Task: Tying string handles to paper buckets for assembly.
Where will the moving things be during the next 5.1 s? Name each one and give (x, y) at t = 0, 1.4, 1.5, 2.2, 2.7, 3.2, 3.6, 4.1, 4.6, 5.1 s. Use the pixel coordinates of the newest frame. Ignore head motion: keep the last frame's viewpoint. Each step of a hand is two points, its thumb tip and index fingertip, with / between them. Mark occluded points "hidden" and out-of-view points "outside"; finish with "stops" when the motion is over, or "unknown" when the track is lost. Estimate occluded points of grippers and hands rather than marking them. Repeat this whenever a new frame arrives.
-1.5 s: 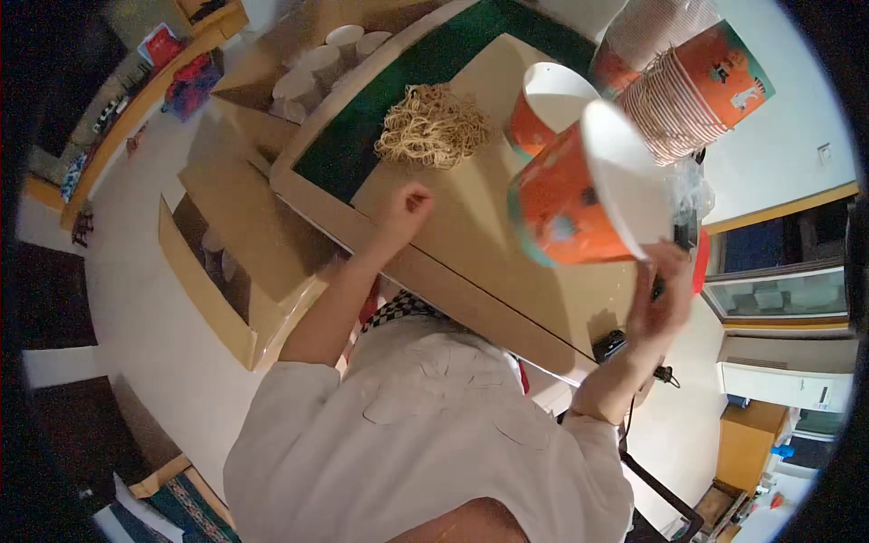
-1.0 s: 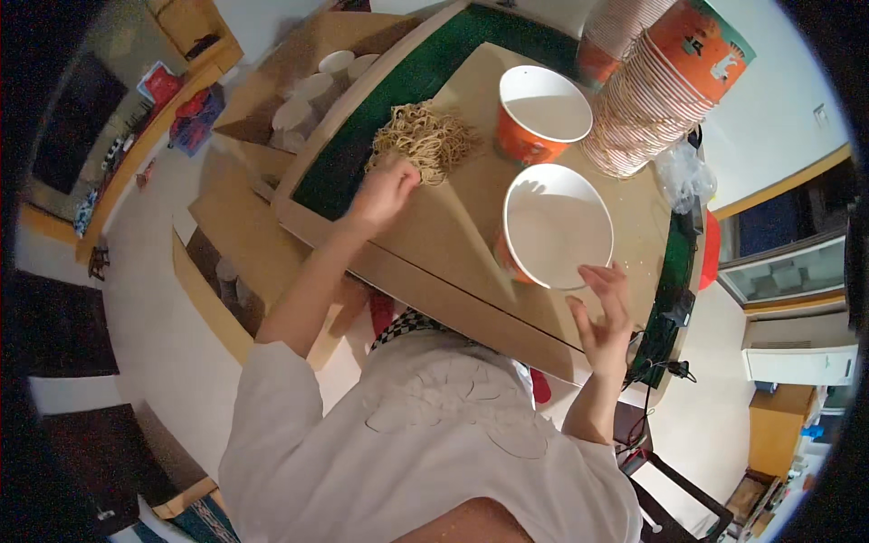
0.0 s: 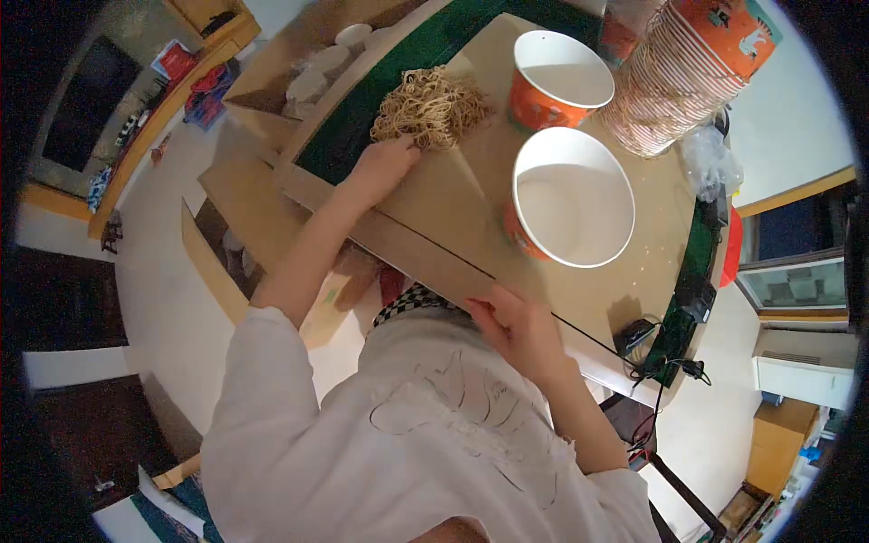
orange paper bucket: (570, 200) (570, 200) (570, 200) (570, 200) (541, 201) (547, 198) (547, 198) (547, 198) (542, 185) (550, 181)
piece of twine: hidden (295, 223) (285, 242) (570, 255) (639, 250) (600, 277) (588, 273) (577, 271) (543, 267) (536, 273)
left hand: (411, 159)/(411, 156) (122, 273)/(114, 273) (98, 301)/(88, 300) (562, 244)/(563, 240) (513, 264)/(523, 264) (597, 272)/(611, 259) (590, 261)/(571, 263) (574, 273)/(579, 265) (555, 240)/(566, 226) (557, 232)/(566, 222)
right hand: (476, 309)/(473, 302) (416, 242)/(415, 231) (418, 243)/(413, 226) (576, 268)/(579, 262) (642, 255)/(643, 255) (599, 273)/(602, 272) (585, 283)/(592, 272) (569, 281)/(572, 271) (564, 246)/(567, 241) (558, 239)/(561, 238)

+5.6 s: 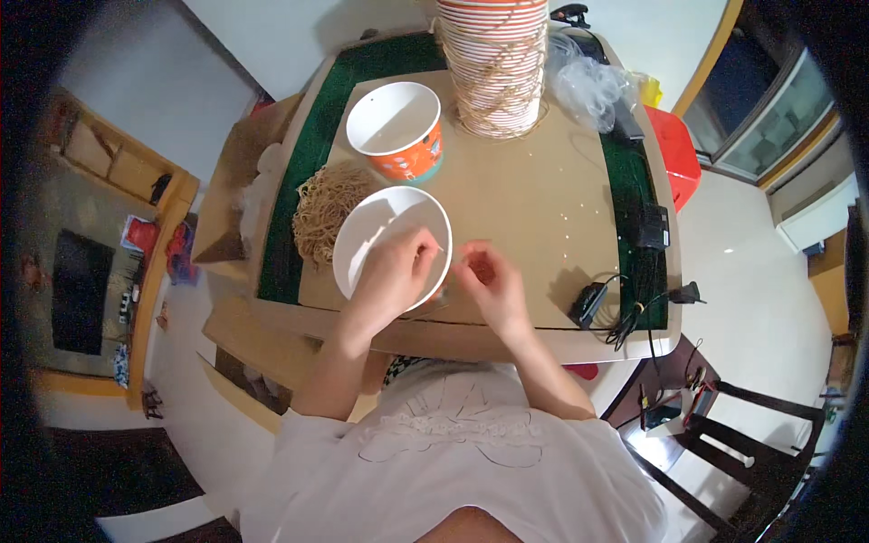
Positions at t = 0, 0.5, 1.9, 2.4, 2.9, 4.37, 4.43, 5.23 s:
orange paper bucket: (394, 242) (393, 248) (416, 194) (397, 221) (399, 220) (392, 219) stops
piece of twine: hidden hidden (433, 247) (433, 262) (436, 258) (387, 303) (388, 305) (419, 259)
left hand: (431, 251)/(430, 251) (432, 245)/(438, 247) (438, 256)/(427, 252) (422, 256)/(415, 252) (417, 269)/(425, 270) (417, 247)/(422, 249) (417, 249)/(422, 249) (408, 250)/(410, 242)
right hand: (452, 269)/(455, 265) (419, 301)/(406, 288) (439, 244)/(437, 235) (445, 255)/(439, 246) (442, 239)/(438, 236) (434, 254)/(430, 241) stops

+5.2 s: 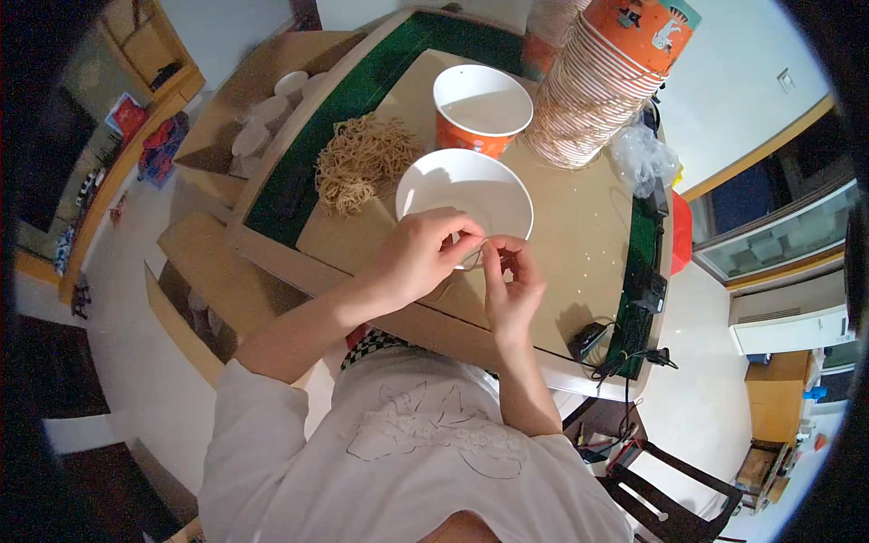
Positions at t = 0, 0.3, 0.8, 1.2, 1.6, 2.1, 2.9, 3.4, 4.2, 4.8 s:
orange paper bucket: (464, 202) (463, 204) (456, 223) (457, 219) (457, 214) (487, 217) (488, 216) (490, 214) (494, 212) (494, 207)
piece of twine: (477, 251) (476, 246) (478, 232) (477, 238) (476, 241) (412, 240) (415, 246) (458, 262) (461, 264) (454, 262)
left hand: (473, 239)/(477, 232) (473, 232)/(474, 229) (467, 230)/(465, 221) (464, 233)/(460, 226) (462, 227)/(458, 223) (411, 159)/(419, 165) (410, 182)/(415, 188) (452, 262)/(457, 245) (452, 270)/(451, 267) (445, 261)/(446, 259)
right hand: (486, 248)/(490, 243) (477, 250)/(483, 244) (483, 249)/(487, 245) (480, 252)/(486, 246) (485, 263)/(488, 254) (494, 277)/(488, 271) (467, 274)/(472, 270) (477, 274)/(481, 266) (477, 271)/(481, 263) (473, 264)/(474, 250)

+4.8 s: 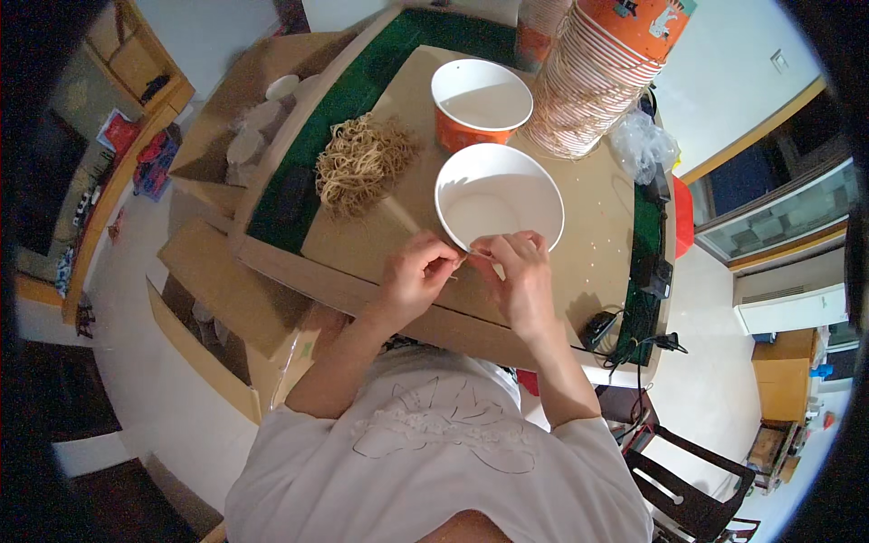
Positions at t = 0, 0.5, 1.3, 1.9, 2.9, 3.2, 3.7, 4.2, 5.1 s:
orange paper bucket: (500, 204) (495, 209) (488, 181) (492, 257) (477, 228) (474, 226) (476, 227) (471, 220) (497, 221)
piece of twine: (462, 261) (463, 287) (546, 271) (553, 256) (484, 293) (478, 287) (469, 293) (469, 289) (486, 299)
left hand: (452, 260)/(453, 258) (456, 268)/(457, 263) (519, 262)/(534, 223) (424, 271)/(432, 277) (487, 269)/(499, 246) (473, 268)/(485, 247) (473, 272)/(479, 254) (478, 264)/(480, 248) (506, 270)/(520, 244)
right hand: (481, 262)/(482, 247) (464, 317)/(463, 308) (570, 308)/(575, 294) (702, 316)/(711, 294) (521, 281)/(516, 278) (512, 255)/(509, 252) (502, 264)/(500, 259) (496, 264)/(495, 259) (514, 268)/(509, 266)

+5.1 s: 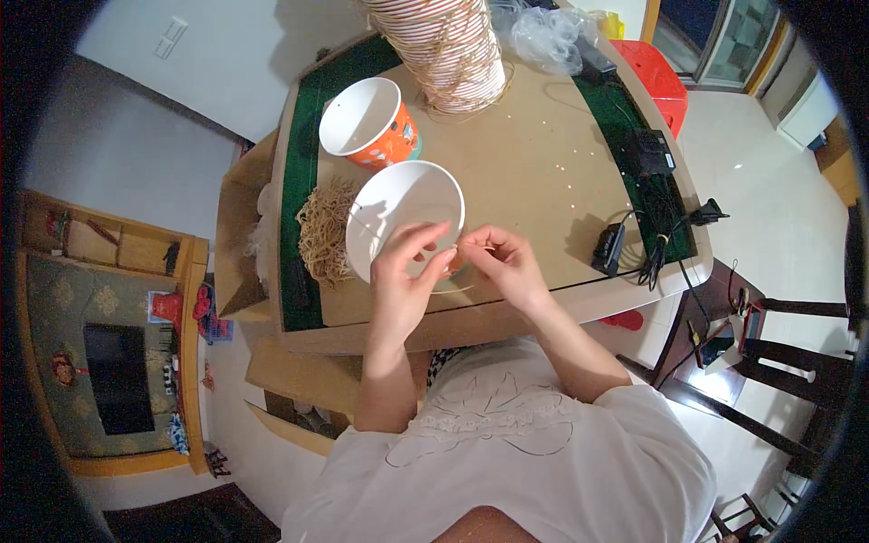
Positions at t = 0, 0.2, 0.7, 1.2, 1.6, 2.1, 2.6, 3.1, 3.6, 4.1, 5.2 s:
piece of twine: (454, 289) (455, 299) (454, 268) (448, 291) (446, 299) (450, 290) (458, 296) (459, 283) (458, 256) (456, 285) (456, 292)
left hand: (451, 255)/(447, 225) (458, 266)/(462, 246) (452, 251)/(442, 259) (440, 246)/(448, 233) (444, 245)/(446, 240) (433, 234)/(434, 230) (435, 246)/(438, 220) (448, 268)/(450, 253) (441, 249)/(455, 269) (453, 263)/(450, 269) (447, 257)/(444, 249)
right hand: (463, 247)/(460, 247) (465, 259)/(460, 261) (461, 267)/(461, 260) (466, 247)/(470, 246) (462, 247)/(465, 244) (456, 245)/(449, 221) (476, 249)/(474, 239) (476, 260)/(476, 258) (478, 256)/(475, 254) (466, 270)/(466, 259) (465, 260)/(466, 254)

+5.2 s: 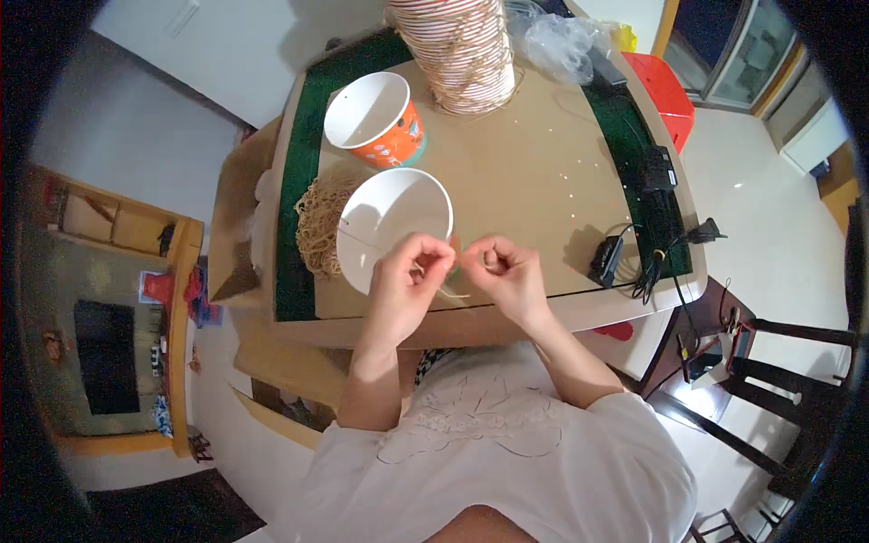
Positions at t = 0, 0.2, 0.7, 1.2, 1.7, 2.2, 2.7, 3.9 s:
orange paper bucket: (396, 231) (401, 229) (399, 229) (394, 235) (394, 231) (395, 214) (397, 214) (399, 204)
piece of twine: (452, 293) (449, 283) (452, 288) (449, 282) (447, 264) (443, 235) (451, 236) (442, 217)
left hand: (446, 258)/(444, 250) (428, 240)/(433, 222) (434, 247)/(439, 235) (433, 240)/(430, 238) (432, 275)/(421, 265) (428, 242)/(418, 210) (432, 233)/(420, 230) (429, 242)/(435, 228)
right hand: (463, 262)/(465, 256) (463, 245)/(465, 240) (458, 246)/(460, 242) (455, 244)/(455, 241) (451, 228)/(448, 223) (448, 223)/(444, 218) (456, 215)/(454, 215) (448, 208)/(445, 207)

